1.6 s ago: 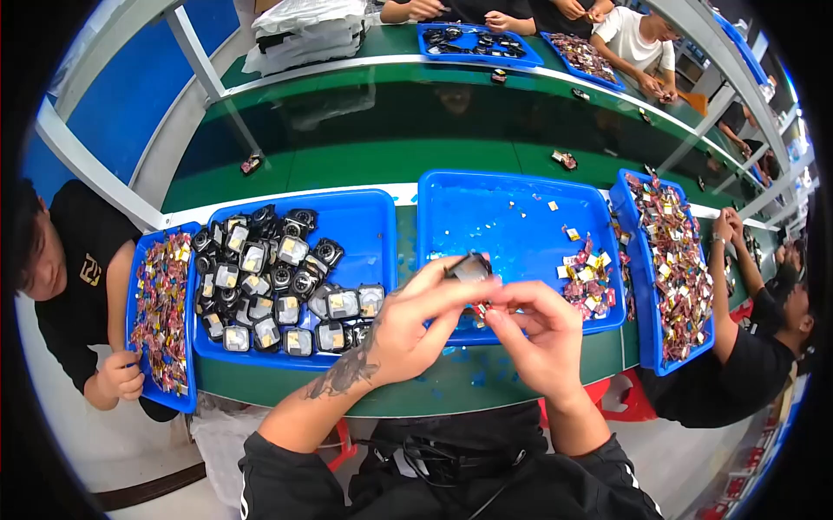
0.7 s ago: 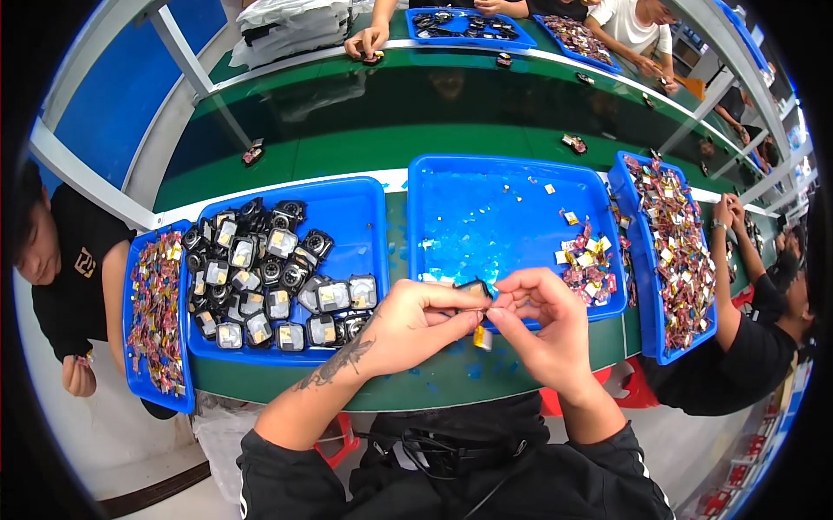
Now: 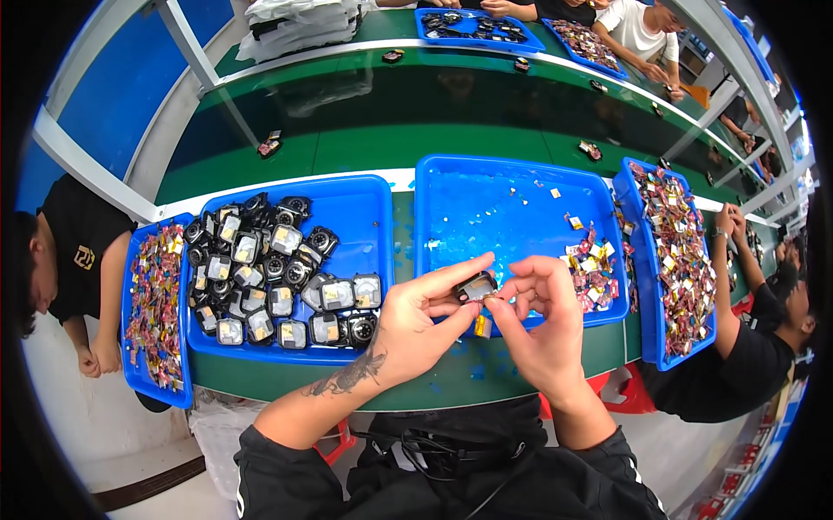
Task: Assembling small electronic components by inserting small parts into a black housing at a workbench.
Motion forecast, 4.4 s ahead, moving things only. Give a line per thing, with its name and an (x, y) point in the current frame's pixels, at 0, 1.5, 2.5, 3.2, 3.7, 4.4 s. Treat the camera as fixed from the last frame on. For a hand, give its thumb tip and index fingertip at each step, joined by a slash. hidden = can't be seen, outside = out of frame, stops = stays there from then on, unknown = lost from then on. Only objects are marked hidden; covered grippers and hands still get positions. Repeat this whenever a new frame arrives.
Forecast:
black watch housing: (475, 287) (494, 127) (518, 128) stops
black watch housing: hidden hidden (437, 259) (453, 267) (447, 258) (475, 265)
red circuit board with battery: hidden hidden hidden (493, 287) (481, 271) (480, 294)
left hand: (477, 307)/(488, 256) (358, 208)/(365, 190) (442, 266)/(453, 241) (483, 305)/(483, 290) (478, 293)/(480, 284) (464, 293)/(467, 239)
right hand: (494, 300)/(515, 270) (493, 119)/(496, 103) (611, 236)/(607, 225) (500, 285)/(504, 279) (518, 264)/(513, 248) (484, 286)/(486, 276)

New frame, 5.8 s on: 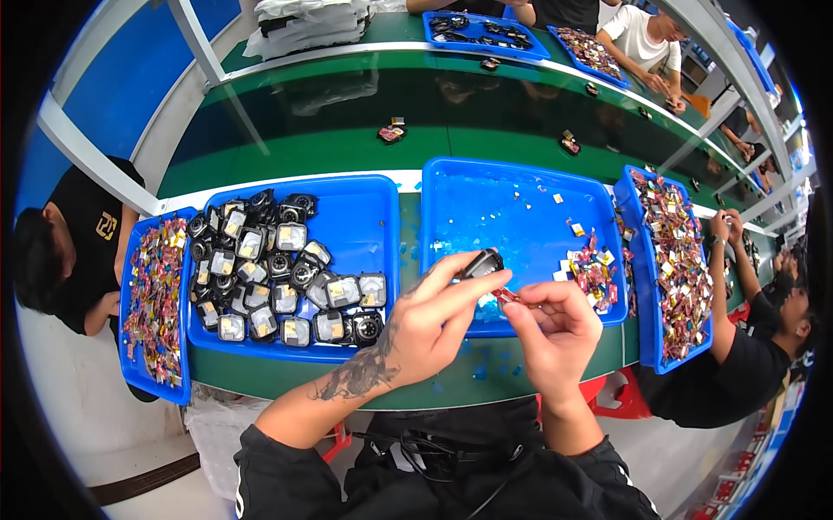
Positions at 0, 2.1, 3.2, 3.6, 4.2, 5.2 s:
black watch housing: (479, 266) (497, 188) (538, 145) stops
red circuit board with battery: (504, 296) (507, 207) hidden hidden hidden hidden
black watch housing: hidden hidden (324, 216) (324, 216) (325, 216) (468, 362)
black watch bezel frame: hidden hidden (350, 244) (233, 272) (273, 306) (457, 330)
black watch housing: hidden hidden (366, 272) (370, 233) (361, 237) (361, 237)
left hand: (475, 297)/(500, 277) (387, 262)/(385, 225) (350, 270)/(351, 251) (240, 280)/(244, 269) (242, 299)/(277, 274) (436, 330)/(433, 274)
right hand: (502, 310)/(522, 291) (511, 197)/(511, 177) (370, 299)/(371, 272) (388, 236)/(394, 229) (350, 218)/(343, 203) (481, 360)/(485, 339)

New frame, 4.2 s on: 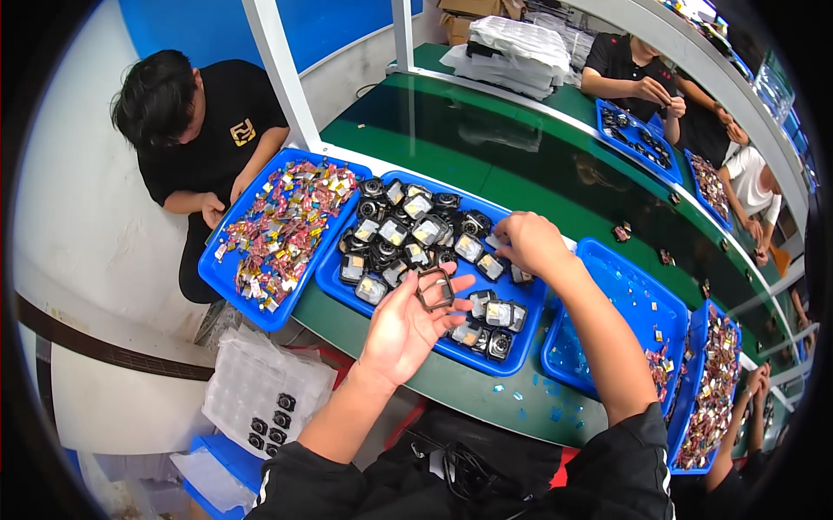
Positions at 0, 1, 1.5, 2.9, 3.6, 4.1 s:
black watch housing: (497, 240) (591, 386) (585, 374) (581, 373) (596, 387) (590, 411)
black watch bezel frame: (435, 290) (573, 368) hidden hidden hidden hidden
left hand: (412, 271)/(449, 266) (561, 362)/(572, 322) (560, 367)/(576, 351) (559, 384)/(574, 360) (566, 375)/(584, 375) (565, 394)/(581, 401)
right hand: (504, 251)/(502, 236) (579, 396)/(586, 382) (571, 392)/(586, 377) (573, 385)/(588, 374) (577, 406)/(590, 381) (567, 422)/(585, 403)

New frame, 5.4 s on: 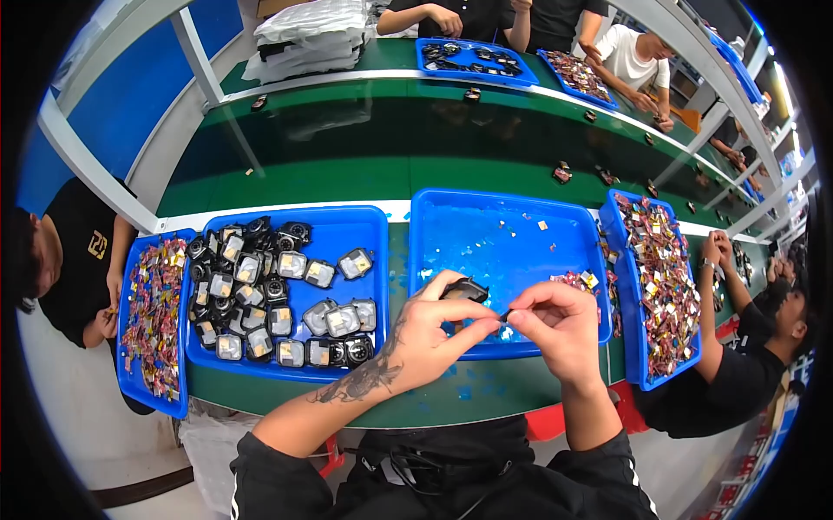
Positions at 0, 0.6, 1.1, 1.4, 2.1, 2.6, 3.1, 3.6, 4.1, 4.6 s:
black watch housing: (465, 291) (464, 304) (457, 289) (451, 290) (475, 284) (489, 294) (493, 298) (509, 308) (494, 293) (496, 308)
red circuit board with battery: (506, 316) (496, 325) (482, 306) (489, 309) (485, 308) (479, 322) (483, 323) (485, 332) (489, 315) (499, 327)
left hand: (489, 331)/(494, 308) (483, 336)/(484, 324) (471, 313)/(472, 296) (448, 297)/(449, 270) (457, 298)/(461, 271) (469, 313)/(476, 279) (472, 317)/(482, 285) (472, 322)/(483, 291) (464, 315)/(478, 284) (473, 334)/(489, 314)
right hand: (511, 318)/(513, 304) (498, 312)/(492, 323) (491, 304)/(487, 287) (499, 304)/(494, 294) (492, 306)/(488, 293) (487, 306)/(491, 298) (488, 311)/(492, 305) (490, 312)/(516, 307) (501, 320)/(506, 302) (509, 320)/(508, 310)

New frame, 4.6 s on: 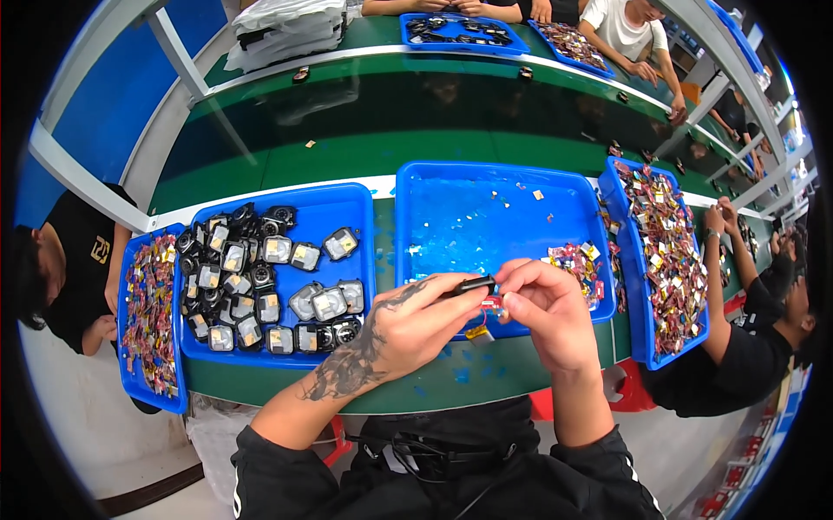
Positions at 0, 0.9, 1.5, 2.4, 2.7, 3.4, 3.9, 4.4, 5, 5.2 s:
black watch housing: (474, 285) (467, 282) (420, 265) (488, 131) stops
red circuit board with battery: (493, 304) (487, 285) (471, 257) hidden hidden hidden hidden hidden hidden hidden
black watch housing: (340, 244) (340, 244) (340, 244) (394, 239) (417, 255) (454, 270) (450, 275) (454, 276) (470, 272) (470, 272)
red circuit board with battery: hidden hidden hidden hidden (591, 279) (495, 303) (481, 291) (481, 292) (474, 306) (473, 308)
left hand: (466, 313)/(482, 290) (474, 307)/(476, 268) (460, 278)/(442, 225) (398, 230)/(397, 227) (421, 248)/(422, 230) (489, 316)/(486, 285) (478, 307)/(478, 295) (472, 294)/(482, 300) (466, 296)/(474, 245) (466, 299)/(474, 251)
right hand: (504, 297)/(503, 286) (486, 299)/(507, 268) (483, 258)/(490, 221) (565, 199)/(563, 196) (587, 286)/(592, 275) (515, 301)/(507, 290) (484, 285)/(491, 279) (493, 284)/(483, 268) (476, 294)/(474, 278) (477, 290)/(480, 280)

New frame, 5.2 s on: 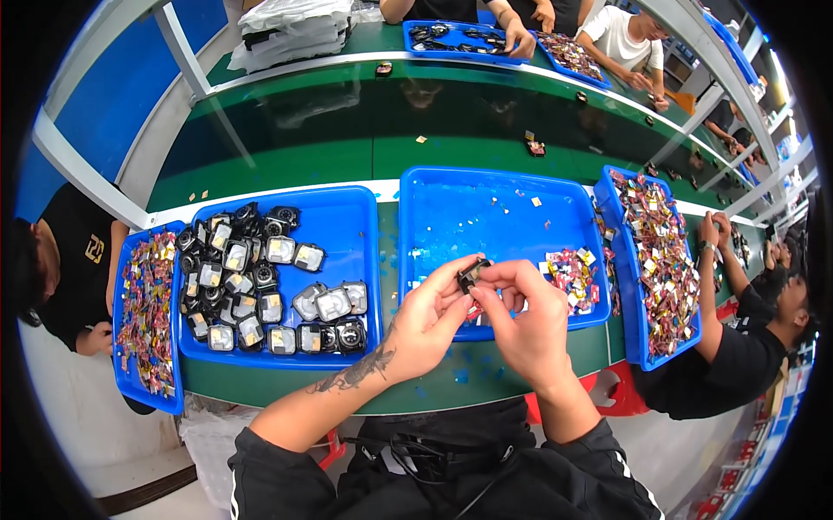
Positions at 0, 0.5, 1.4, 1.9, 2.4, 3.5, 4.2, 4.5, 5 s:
black watch housing: (474, 274) (480, 274) (478, 269) (476, 281) (474, 296) (479, 287) (462, 280) stops
red circuit board with battery: (476, 309) (477, 311) (476, 298) (498, 305) (492, 316) (488, 303) (475, 295) (478, 290) (484, 286)
left hand: (469, 300)/(477, 254) (472, 303)/(480, 258) (466, 286)/(475, 246) (476, 311)/(497, 286) (483, 319)/(488, 313) (473, 307)/(478, 265) (465, 290)/(464, 259) (468, 295)/(465, 259) (474, 300)/(471, 257)
right hand: (480, 291)/(484, 282) (479, 292)/(486, 287) (471, 321)/(481, 305) (510, 303)/(508, 296) (502, 313)/(504, 301) (487, 298)/(504, 269) (486, 288)/(493, 267) (486, 286)/(497, 247) (488, 284)/(500, 263)

